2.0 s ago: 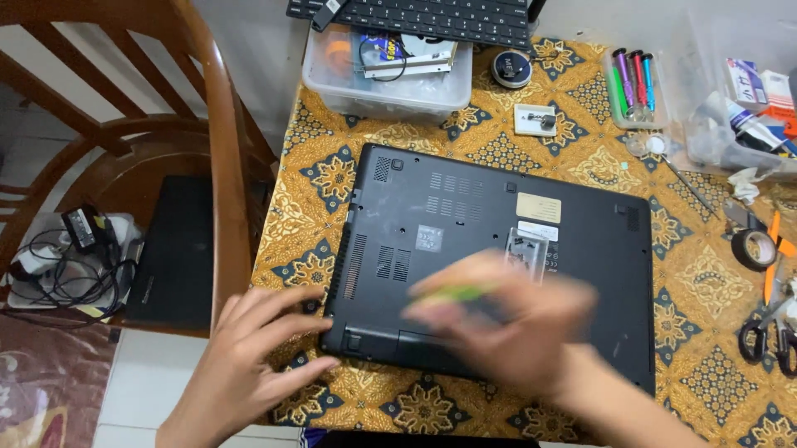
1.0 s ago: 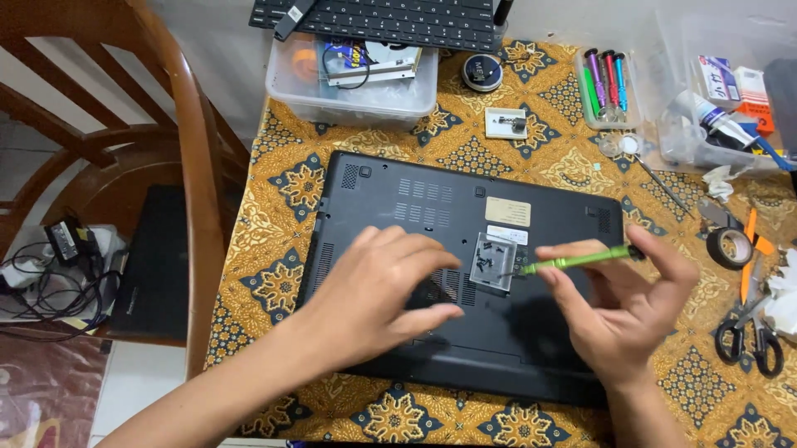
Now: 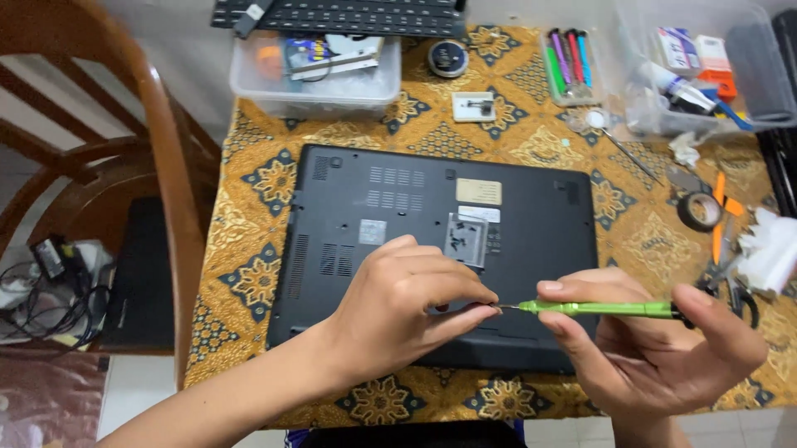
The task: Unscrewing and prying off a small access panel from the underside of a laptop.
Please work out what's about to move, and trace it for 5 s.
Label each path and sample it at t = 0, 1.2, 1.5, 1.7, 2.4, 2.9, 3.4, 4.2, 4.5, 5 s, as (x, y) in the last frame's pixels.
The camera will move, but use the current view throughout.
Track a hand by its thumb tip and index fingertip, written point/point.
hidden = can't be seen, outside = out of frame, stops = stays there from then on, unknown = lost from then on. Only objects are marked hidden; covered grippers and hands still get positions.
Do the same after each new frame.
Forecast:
green precision screwdriver: (595, 309) (519, 263) (517, 262) (516, 261) (504, 259) (504, 258) (508, 259) (504, 265) (515, 260) (507, 266)
small clear plastic screw tray: (466, 239) (480, 225) (476, 224) stops
tiny black screw: (499, 306) (492, 268) (488, 269) (491, 270) (482, 266) (483, 264) (484, 259) stops
left hand: (498, 312)/(493, 303) (476, 273)/(475, 269) (468, 272)/(473, 262) (449, 269)/(456, 252) (459, 341)/(462, 300) (473, 369)/(483, 323) (471, 370)/(485, 320) (473, 367)/(482, 319) (472, 369)/(485, 321) (466, 375)/(483, 321)
right hand: (550, 316)/(672, 294) (503, 272)/(510, 247) (504, 273)/(510, 246) (507, 271)/(513, 244) (501, 273)/(511, 249) (498, 276)/(514, 244) (500, 276)/(520, 240) (500, 283)/(516, 259) (512, 278)/(536, 252) (489, 276)/(514, 259)

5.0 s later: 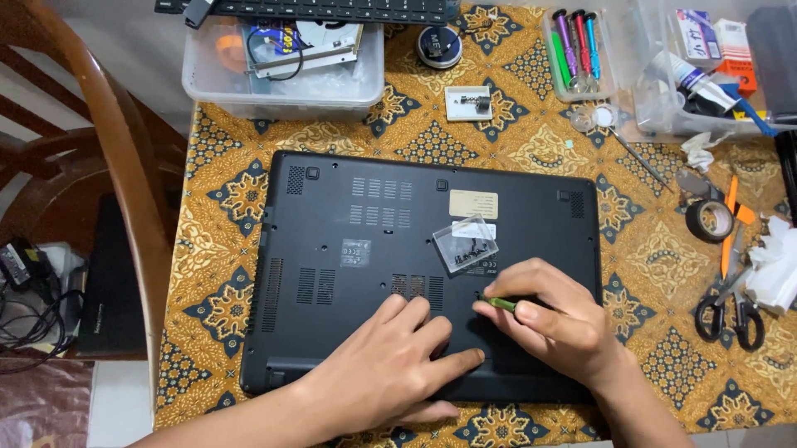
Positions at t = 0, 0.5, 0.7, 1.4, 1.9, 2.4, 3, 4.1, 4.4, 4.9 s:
right hand: (484, 307)/(514, 308) (497, 309)/(524, 299) (489, 304)/(534, 293) (487, 311)/(532, 297) (486, 315)/(514, 296) (480, 303)/(527, 300) (485, 296)/(533, 296) (492, 315)/(530, 300) (481, 299)/(522, 296) (490, 312)/(533, 295)

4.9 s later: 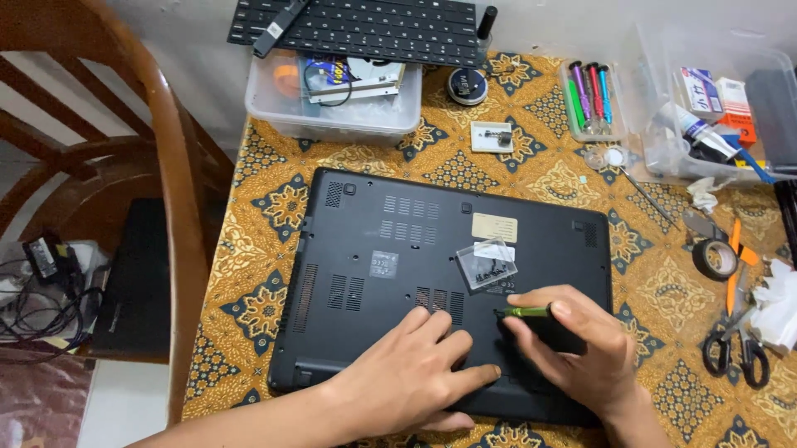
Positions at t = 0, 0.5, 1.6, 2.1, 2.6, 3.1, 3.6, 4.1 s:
green precision screwdriver: (528, 312) (527, 314) (676, 279) (655, 304) (658, 304) (636, 253) (545, 231) (559, 234)
left hand: (471, 424)/(493, 368) (472, 419)/(493, 367) (472, 426)/(492, 371) (473, 423)/(494, 368) (470, 423)/(493, 368) (483, 361)/(478, 314) (482, 298)/(474, 246) (485, 298)/(474, 250)
right hand: (511, 326)/(557, 305) (507, 319)/(552, 309) (655, 281)/(715, 272) (617, 316)/(613, 312) (615, 313)/(613, 314) (623, 279)/(609, 245) (538, 235)/(571, 203) (551, 236)/(588, 206)

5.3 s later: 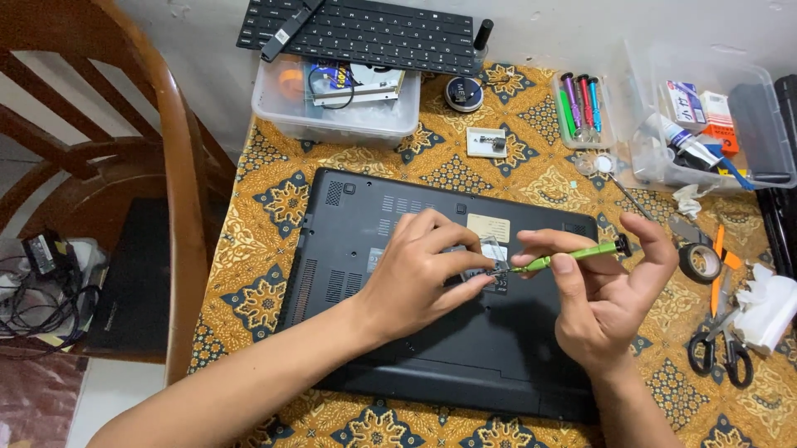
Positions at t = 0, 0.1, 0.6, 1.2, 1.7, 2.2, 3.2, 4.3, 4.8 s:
green precision screwdriver: (567, 256) (568, 258) (568, 282) (699, 389) (650, 415) (653, 422) (662, 429) (662, 292) (664, 292)
black laptop with vented underside: (446, 289) (446, 289) (446, 289) (446, 289) (446, 289) (446, 289) (440, 287) (434, 243) (433, 239)
tiny black screw: (493, 273) (494, 274) (498, 287) (613, 381) (603, 401) hidden hidden (613, 295) (611, 293)
left hand: (491, 281)/(489, 263) (492, 280)/(489, 268) (495, 285)/(481, 283) (604, 386)/(600, 374) (595, 411)/(594, 396) (603, 417)/(607, 403) (610, 409)/(594, 391) (541, 336)/(549, 285) (523, 334)/(535, 292)
right hand: (562, 255)/(607, 235) (566, 257)/(612, 237) (550, 288)/(608, 275) (666, 388)/(762, 382) (637, 437)/(674, 402) (642, 439)/(678, 415) (643, 445)/(690, 422) (634, 303)/(698, 272) (635, 296)/(707, 276)

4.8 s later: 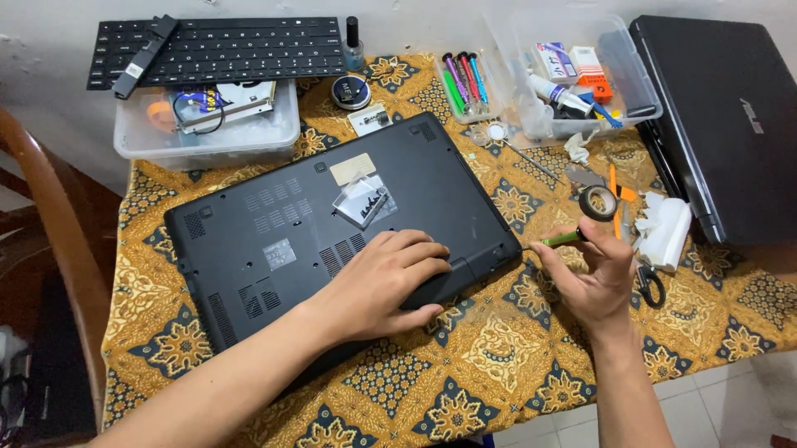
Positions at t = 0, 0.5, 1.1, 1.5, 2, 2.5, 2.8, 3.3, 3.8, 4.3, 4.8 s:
green precision screwdriver: (560, 239) (558, 238) (561, 243) (557, 238) (563, 243) (562, 247) (559, 241) (553, 241) (584, 199) (507, 158) (534, 158)
small clear plastic screw tray: (361, 200) (361, 200) (361, 200) (361, 200) (361, 200) (361, 200) (361, 200) (361, 200) (361, 200) (370, 204) (390, 199)
left hand: (438, 311)/(444, 268) (440, 307)/(447, 266) (439, 305)/(446, 268) (438, 304)/(446, 267) (438, 304)/(446, 266) (436, 301)/(445, 266) (435, 302)/(445, 266) (436, 307)/(445, 267) (384, 210)/(369, 197) (365, 195)/(367, 187) (397, 203)/(395, 204)
right hand: (540, 249)/(587, 215) (536, 247)/(585, 224) (536, 241)/(579, 232) (543, 251)/(585, 224) (541, 252)/(592, 233) (537, 248)/(568, 223) (539, 250)/(587, 228) (533, 252)/(575, 227) (556, 207)/(634, 174) (482, 177)/(545, 120) (508, 176)/(568, 126)

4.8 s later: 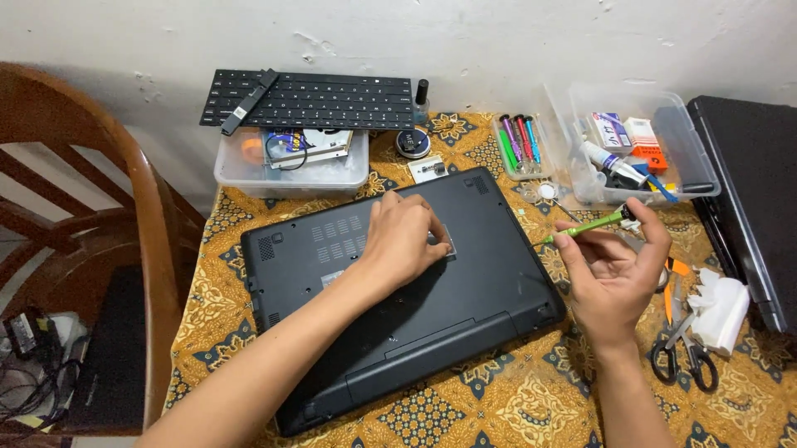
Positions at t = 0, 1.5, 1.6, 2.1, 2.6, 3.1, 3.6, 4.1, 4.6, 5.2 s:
green precision screwdriver: (588, 225) (524, 169) (524, 164) (530, 174) (526, 177) (514, 184) (521, 180) (520, 182) (531, 177) (525, 184)
left hand: (447, 249)/(445, 249) (494, 197)/(503, 167) (501, 197)/(507, 164) (507, 205)/(508, 170) (472, 190)/(485, 165) (410, 202)/(424, 189) (411, 200)/(422, 189) (409, 198)/(419, 188) stops
right hand: (561, 238)/(625, 200) (511, 183)/(548, 144) (515, 177)/(546, 135) (520, 189)/(545, 149) (518, 193)/(540, 152) (513, 196)/(516, 161) (515, 196)/(535, 158) (505, 196)/(530, 161) (508, 189)/(545, 162) (505, 192)/(531, 170)

